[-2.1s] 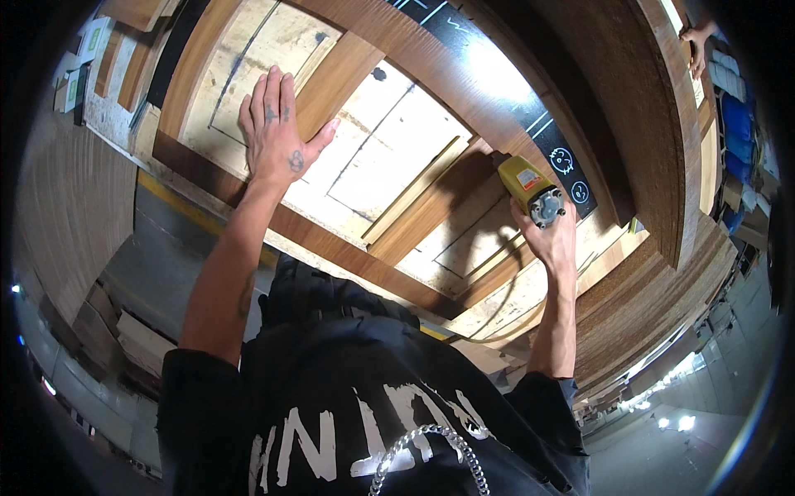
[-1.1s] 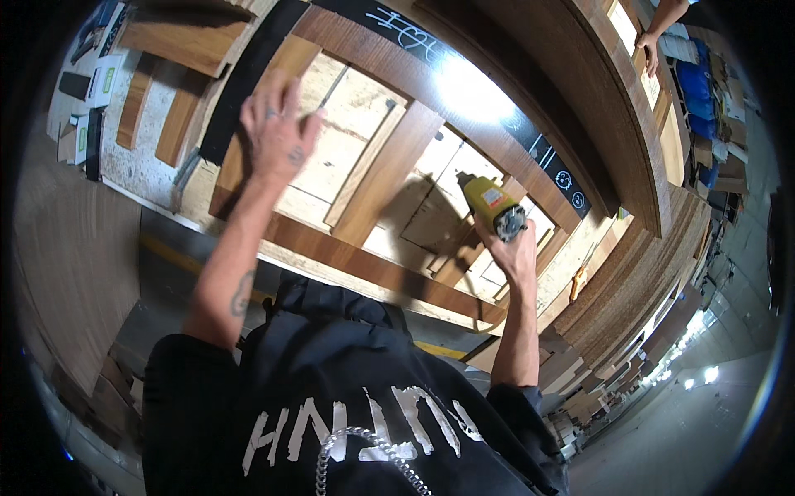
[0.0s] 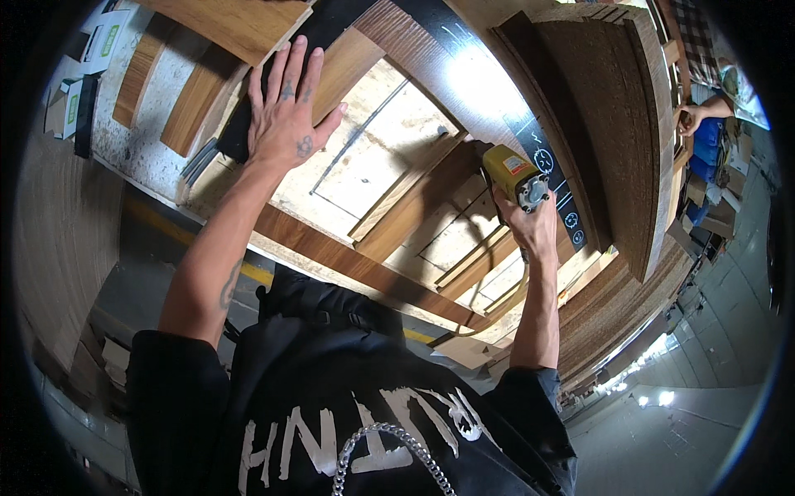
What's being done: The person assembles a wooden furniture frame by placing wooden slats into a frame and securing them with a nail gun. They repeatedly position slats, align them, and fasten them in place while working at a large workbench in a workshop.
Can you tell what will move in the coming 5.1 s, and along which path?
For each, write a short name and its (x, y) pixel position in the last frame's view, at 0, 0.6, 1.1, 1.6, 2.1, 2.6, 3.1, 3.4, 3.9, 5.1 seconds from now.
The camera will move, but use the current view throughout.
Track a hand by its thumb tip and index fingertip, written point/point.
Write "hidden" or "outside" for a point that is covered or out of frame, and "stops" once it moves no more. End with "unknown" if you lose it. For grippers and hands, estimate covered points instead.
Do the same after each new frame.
yellow pneumatic nail gun: (513, 175) (439, 259) (395, 289) (398, 285) (393, 277) (348, 282) (321, 237) (322, 239) (322, 233) (298, 223)
left hand: (340, 104)/(322, 47) (343, 98)/(324, 42) (346, 97)/(321, 40) (347, 96)/(324, 39) (294, 111)/(282, 74) (232, 174)/(222, 145) (236, 172)/(225, 144) (236, 172)/(227, 145) (244, 191)/(252, 179) (245, 176)/(240, 165)
right hand: (498, 193)/(507, 182) (427, 284)/(439, 261) (389, 309)/(402, 281) (388, 307)/(409, 280) (383, 293)/(397, 276) (342, 307)/(352, 267) (312, 269)/(318, 230) (316, 275)/(319, 233) (315, 269)/(322, 227) (303, 261)/(305, 214)

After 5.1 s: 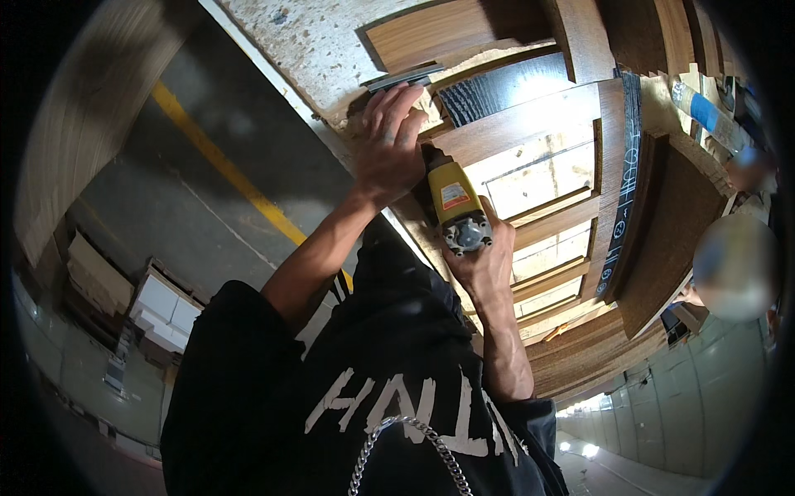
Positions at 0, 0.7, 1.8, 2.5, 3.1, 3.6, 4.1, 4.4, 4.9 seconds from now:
yellow pneumatic nail gun: (456, 205) (612, 161) (622, 161) (612, 142) (530, 328) (540, 334) stops
assembled wooden frame: (549, 223) (549, 223) (549, 223) (549, 223) (549, 223) (539, 245) (552, 276) (547, 338) (509, 408)
left hand: (420, 130)/(425, 117) (406, 134)/(416, 112) (399, 136)/(414, 114) (396, 137)/(414, 112) (382, 110)/(397, 91) (393, 167)/(397, 143) (458, 245)/(447, 246) (472, 280)/(488, 263) (464, 379)/(484, 360)
right hand: (445, 242)/(471, 200) (595, 163)/(604, 159) (605, 160)/(610, 159) (597, 151)/(603, 146) (518, 329)/(525, 323) (527, 305)/(537, 308) (531, 329)/(549, 340) (521, 390)/(537, 404) (467, 433)/(475, 443)

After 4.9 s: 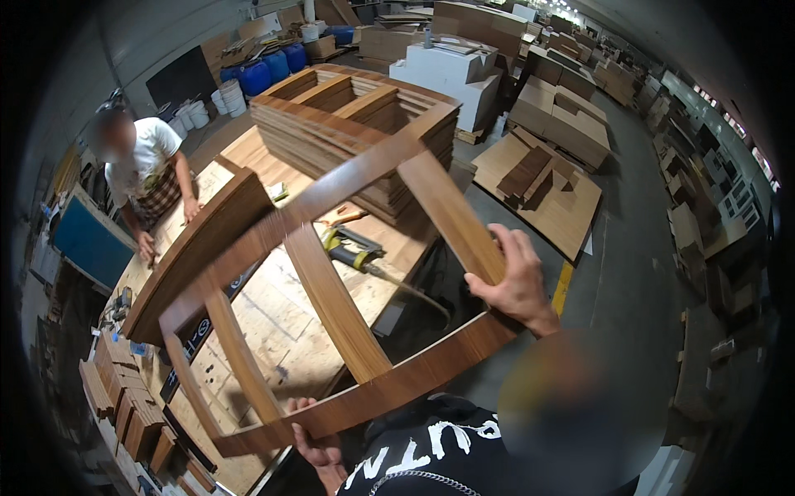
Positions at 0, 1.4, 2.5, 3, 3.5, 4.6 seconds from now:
assembled wooden frame: (333, 298) (367, 114) (362, 113) (357, 106) stops
left hand: (290, 426)/(288, 401) (350, 118)/(346, 116) (358, 145)/(342, 157) (367, 138)/(353, 153) (345, 315)/(360, 320) (192, 332)/(185, 330)
right hand: (470, 275)/(489, 226) (452, 94)/(465, 87) (446, 92)/(464, 108) (475, 86)/(477, 96) (507, 378)/(507, 388) (414, 441)/(413, 441)

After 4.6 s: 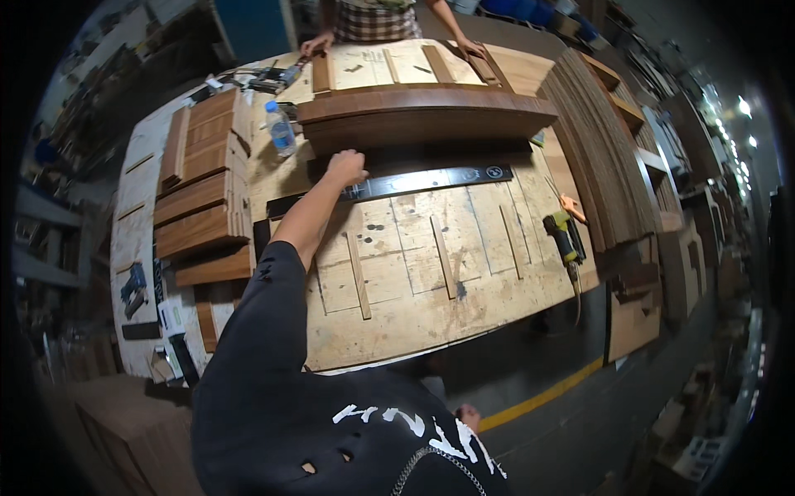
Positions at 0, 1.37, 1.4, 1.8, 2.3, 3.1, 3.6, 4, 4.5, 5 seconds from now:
long dark wooden rail: (416, 159) (414, 201) (414, 202) (413, 197) (390, 204) (392, 197) stops
short wooden slat: hidden hidden hidden hidden hidden hidden hidden hidden (337, 319) (290, 285)
short wooden slat: hidden hidden hidden hidden hidden hidden hidden hidden (311, 309) (248, 364)
short wooden slat: hidden hidden hidden hidden hidden hidden hidden hidden (307, 310) (250, 367)
short wooden slat: hidden hidden hidden hidden hidden hidden hidden hidden (302, 313) (247, 372)
left hand: (361, 173)/(351, 164) (323, 232)/(312, 209) (326, 231)/(315, 208) (329, 225)/(320, 202) (322, 228)/(320, 209) (224, 275)/(223, 245) (218, 266)/(218, 241) (246, 286)/(243, 249) (310, 293)/(304, 280) (239, 354)/(233, 351)
right hand: (465, 403)/(462, 402) (464, 416)/(458, 417) (467, 414)/(462, 415) (462, 411)/(458, 411) (460, 418)/(452, 423) (442, 391)/(440, 393) (429, 389)/(426, 392) (432, 369)/(437, 366) (341, 337)/(353, 291) (294, 307)/(305, 281)

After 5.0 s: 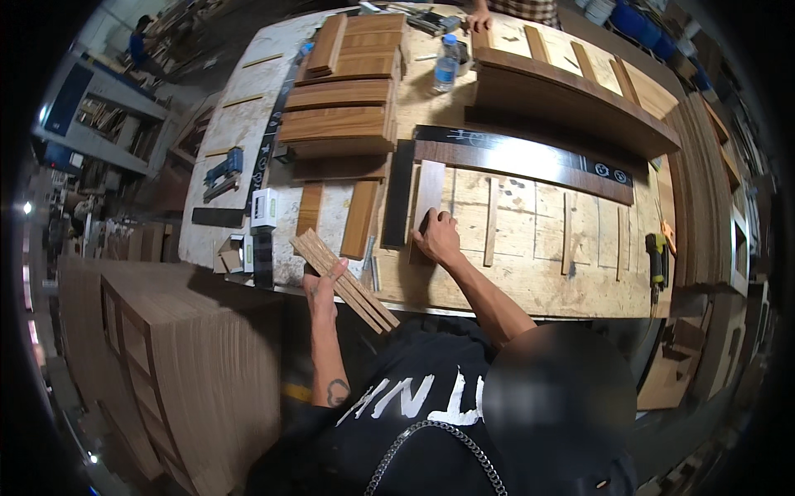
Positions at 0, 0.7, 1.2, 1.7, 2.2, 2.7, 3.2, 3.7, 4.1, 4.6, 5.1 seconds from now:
short wooden slat: (350, 277) (354, 274) (407, 252) (503, 221) stops
short wooden slat: (345, 281) (349, 280) (400, 256) (366, 260) (371, 267) (434, 254) (584, 243) (571, 225) (575, 233) stops
short wooden slat: (340, 286) (345, 284) (392, 259) (359, 263) (365, 271) (421, 256) (386, 259) (415, 260) (536, 257) (615, 244) (615, 239)
left hand: (340, 264)/(331, 260) (343, 256)/(336, 254) (396, 226)/(391, 225) (358, 230)/(355, 232) (360, 237)/(359, 241) (421, 221)/(421, 222) (379, 225)/(381, 227) (418, 227)/(415, 230) (536, 240)/(522, 235) (528, 281)/(517, 279) (524, 283)/(513, 280)
right hand: (411, 236)/(430, 214) (426, 252)/(421, 220) (423, 271)/(416, 250) (487, 250)/(503, 238) (488, 248)/(500, 237) (450, 277)/(457, 244) (565, 262)/(586, 253) (560, 244)/(576, 229) (549, 295)/(556, 262) (607, 267)/(616, 257) (608, 258)/(616, 248)

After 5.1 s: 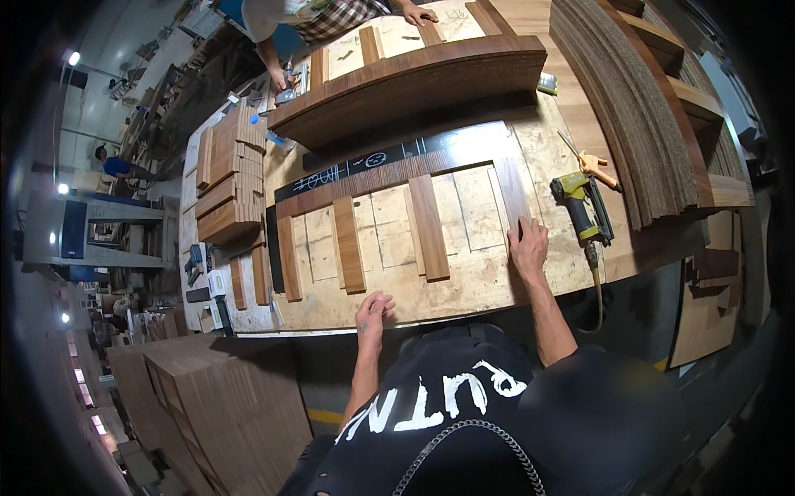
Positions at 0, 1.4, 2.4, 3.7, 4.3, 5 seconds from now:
yellow pneumatic nail gun: (579, 207) (579, 207) (579, 207) (572, 195) (556, 147) (537, 151)
short wooden slat: (514, 206) (526, 208) (506, 211) (510, 212) (516, 194) (517, 188)
left hand: (379, 296)/(380, 293) (383, 249)/(361, 235) (518, 191)/(481, 179) (519, 191)/(484, 180) (524, 195)/(493, 179) (523, 193)/(497, 177)
right hand: (510, 233)/(521, 216) (532, 250)/(546, 246) (537, 257)/(526, 263) (561, 213)/(578, 185) (551, 159)/(558, 165) (535, 163)/(542, 159)

